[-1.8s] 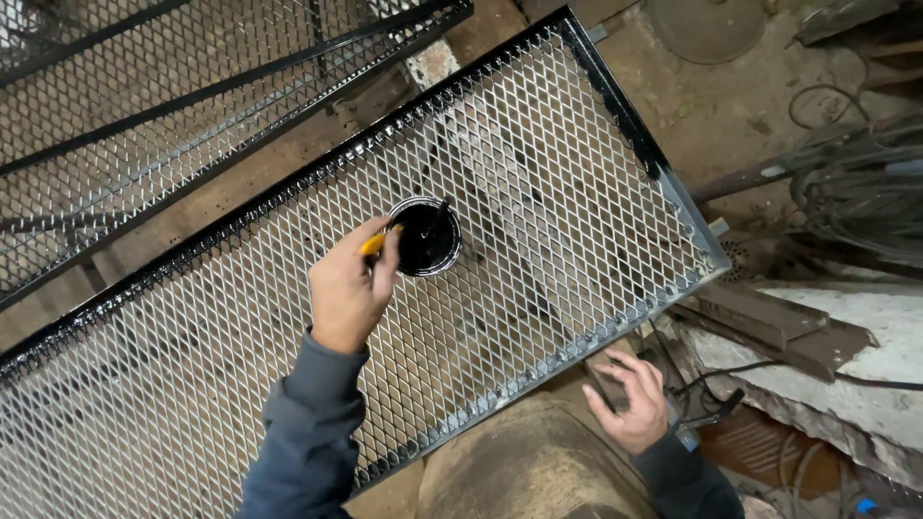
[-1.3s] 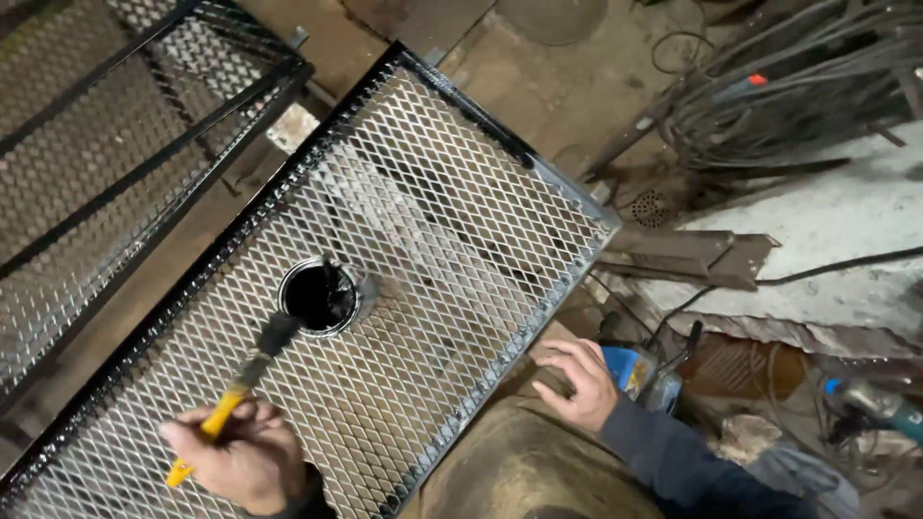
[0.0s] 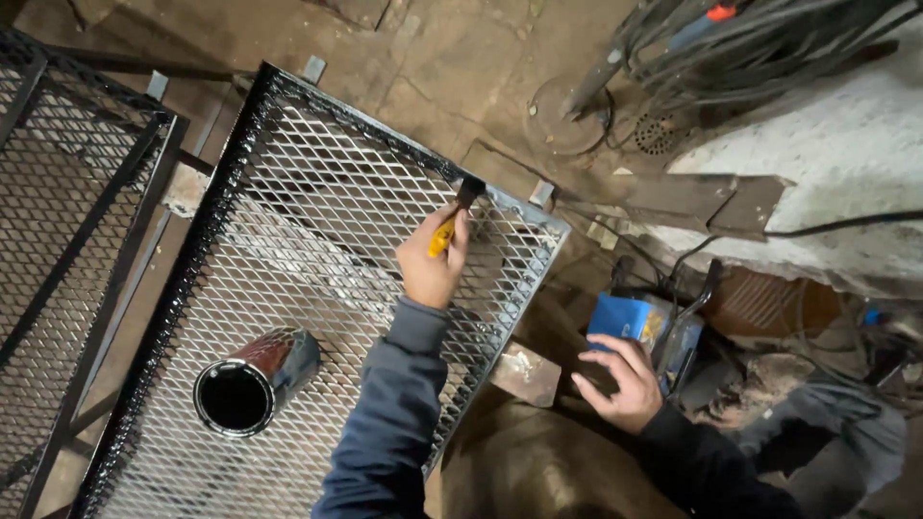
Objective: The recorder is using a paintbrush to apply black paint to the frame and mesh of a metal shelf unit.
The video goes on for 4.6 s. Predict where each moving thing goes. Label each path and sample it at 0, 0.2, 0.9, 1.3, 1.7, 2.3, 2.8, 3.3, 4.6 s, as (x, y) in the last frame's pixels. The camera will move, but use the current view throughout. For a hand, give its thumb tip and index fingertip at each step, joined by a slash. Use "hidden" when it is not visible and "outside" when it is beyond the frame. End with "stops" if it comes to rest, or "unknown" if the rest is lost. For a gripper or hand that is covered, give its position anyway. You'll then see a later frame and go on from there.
yellow-handled paintbrush: (453, 218) (415, 205) (494, 245) (381, 197) (458, 224) (450, 212) (400, 192) (476, 156) (429, 201)
left hand: (461, 211)/(452, 201) (431, 200)/(421, 188) (496, 239)/(488, 219) (408, 202)/(398, 183) (464, 225)/(462, 215) (459, 210)/(448, 207) (421, 178)/(413, 189) (491, 164)/(467, 159) (439, 196)/(427, 197)

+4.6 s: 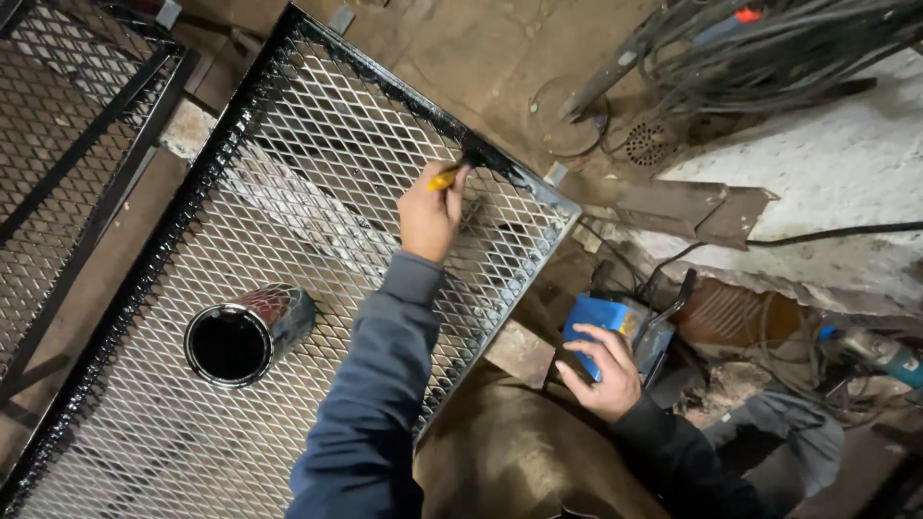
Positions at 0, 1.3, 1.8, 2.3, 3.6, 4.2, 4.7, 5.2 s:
yellow-handled paintbrush: (453, 172) (565, 152) (504, 196) (459, 195) (483, 184) (503, 177) (548, 209) (552, 232)
left hand: (463, 168)/(451, 168) (561, 160)/(546, 149) (514, 201)/(504, 188) (476, 197)/(470, 181) (490, 179)/(498, 181) (513, 176)/(501, 187) (535, 207)/(532, 200) (543, 253)/(541, 210)

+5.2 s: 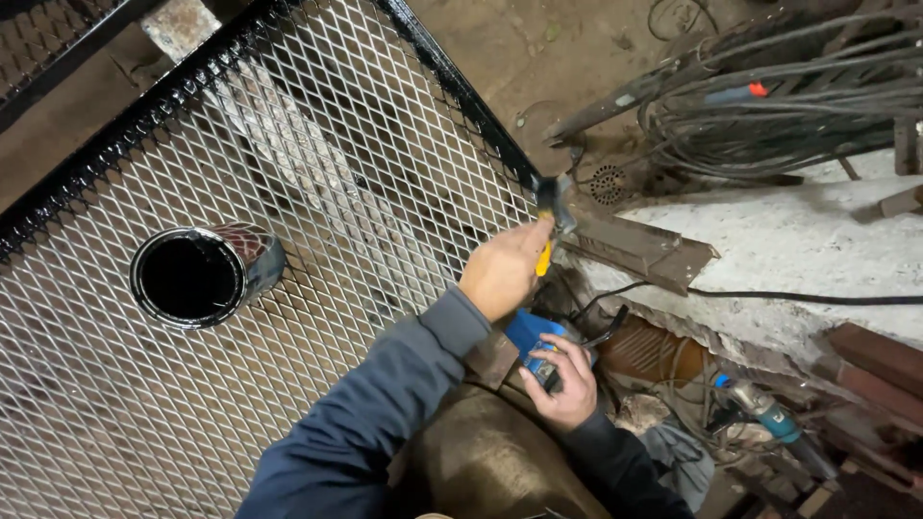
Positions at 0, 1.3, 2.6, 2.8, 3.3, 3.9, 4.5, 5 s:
yellow-handled paintbrush: (545, 234) (160, 269) (59, 336) (214, 322) (498, 230) (542, 228) (546, 219) (531, 243)
left hand: (530, 253)/(540, 209) (178, 265)/(162, 258) outside/(24, 376) (113, 344)/(172, 323) (498, 237)/(488, 224) (545, 234)/(535, 224) (558, 218)/(552, 217) (545, 238)/(543, 230)
right hand: (524, 371)/(537, 354) (478, 373)/(489, 353) (472, 377)/(480, 357) (472, 376)/(481, 358) (530, 383)/(543, 367) (551, 381)/(564, 365) stops

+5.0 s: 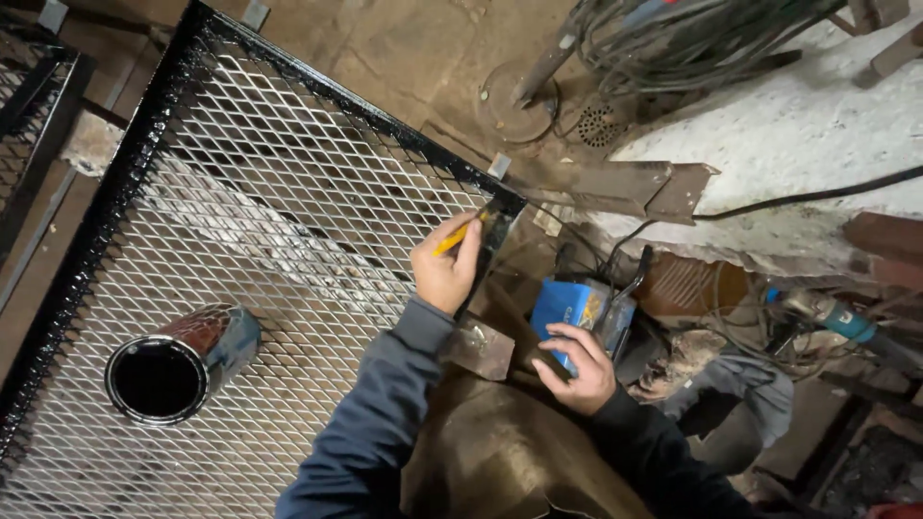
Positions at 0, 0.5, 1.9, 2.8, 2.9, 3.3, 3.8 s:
yellow-handled paintbrush: (467, 231) (473, 215) (403, 191) (466, 229) (479, 228) (480, 149) (474, 154)
left hand: (479, 222)/(476, 214) (484, 215)/(481, 205) (424, 191)/(416, 177) (476, 225)/(470, 211) (484, 231)/(479, 216) (492, 155)/(470, 158) (496, 162)/(476, 162)

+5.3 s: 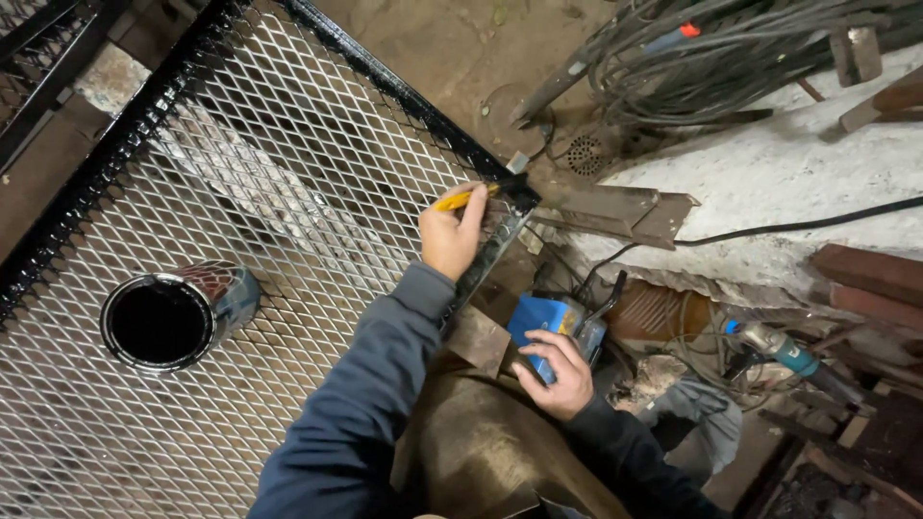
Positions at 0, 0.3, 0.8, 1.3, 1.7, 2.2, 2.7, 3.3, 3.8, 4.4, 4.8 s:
yellow-handled paintbrush: (480, 193) (460, 188) (438, 178) (460, 180) (491, 210) (481, 143) (507, 109) (518, 124) outside outside outside
left hand: (490, 194)/(492, 189) (460, 186)/(467, 182) (453, 185)/(443, 162) (480, 183)/(473, 177) (502, 207)/(497, 200) (493, 146)/(483, 142) (522, 117)/(498, 118) (523, 136)/(504, 126) (427, 9)/outside outside outside
right hand: (519, 363)/(527, 347) (519, 364)/(526, 348) (517, 363)/(524, 346) (516, 363)/(524, 347) (517, 364)/(525, 348) (515, 360)/(523, 344) (527, 344)/(540, 330) (527, 343)/(538, 328) (524, 346)/(534, 331) (524, 355)/(534, 338) (525, 356)/(536, 339)

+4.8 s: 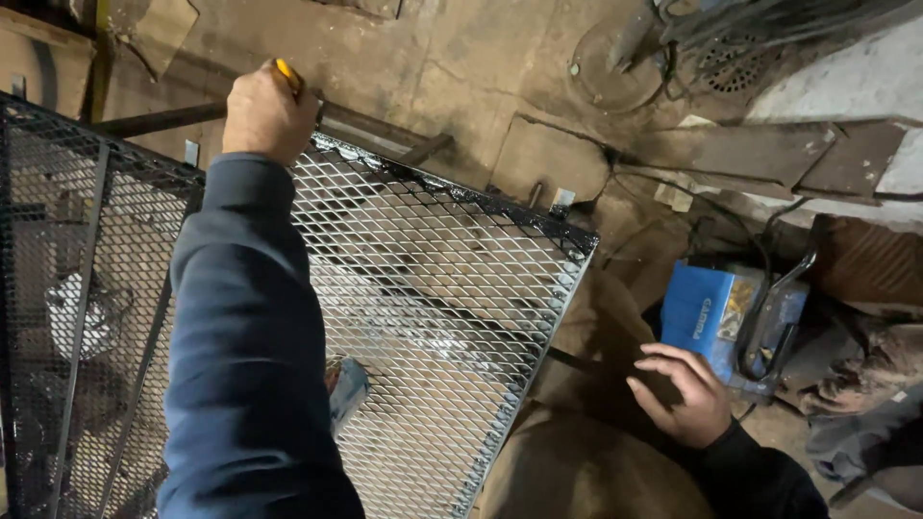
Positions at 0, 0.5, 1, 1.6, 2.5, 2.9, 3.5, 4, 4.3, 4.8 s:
yellow-handled paintbrush: (293, 81) (297, 76) (230, 221) (198, 479) (240, 416) (240, 416) (256, 471) (441, 362) (515, 300) (548, 271)
left hand: (307, 83)/(285, 81) (315, 84)/(297, 86) (266, 213)/(230, 209) (187, 480)/(180, 472) (244, 412)/(237, 403) (243, 413)/(238, 405) (219, 502)/(245, 485) (429, 360)/(440, 361) (510, 300)/(515, 289) (558, 269)/(558, 255)
right hand: (634, 383)/(643, 364) (631, 380)/(641, 362) (598, 379)/(605, 362) (565, 411)/(563, 396) (555, 422)/(554, 407) (555, 423)/(554, 408) (552, 426)/(549, 412) (611, 420)/(615, 406) (644, 410)/(652, 394) (648, 396)/(656, 378)

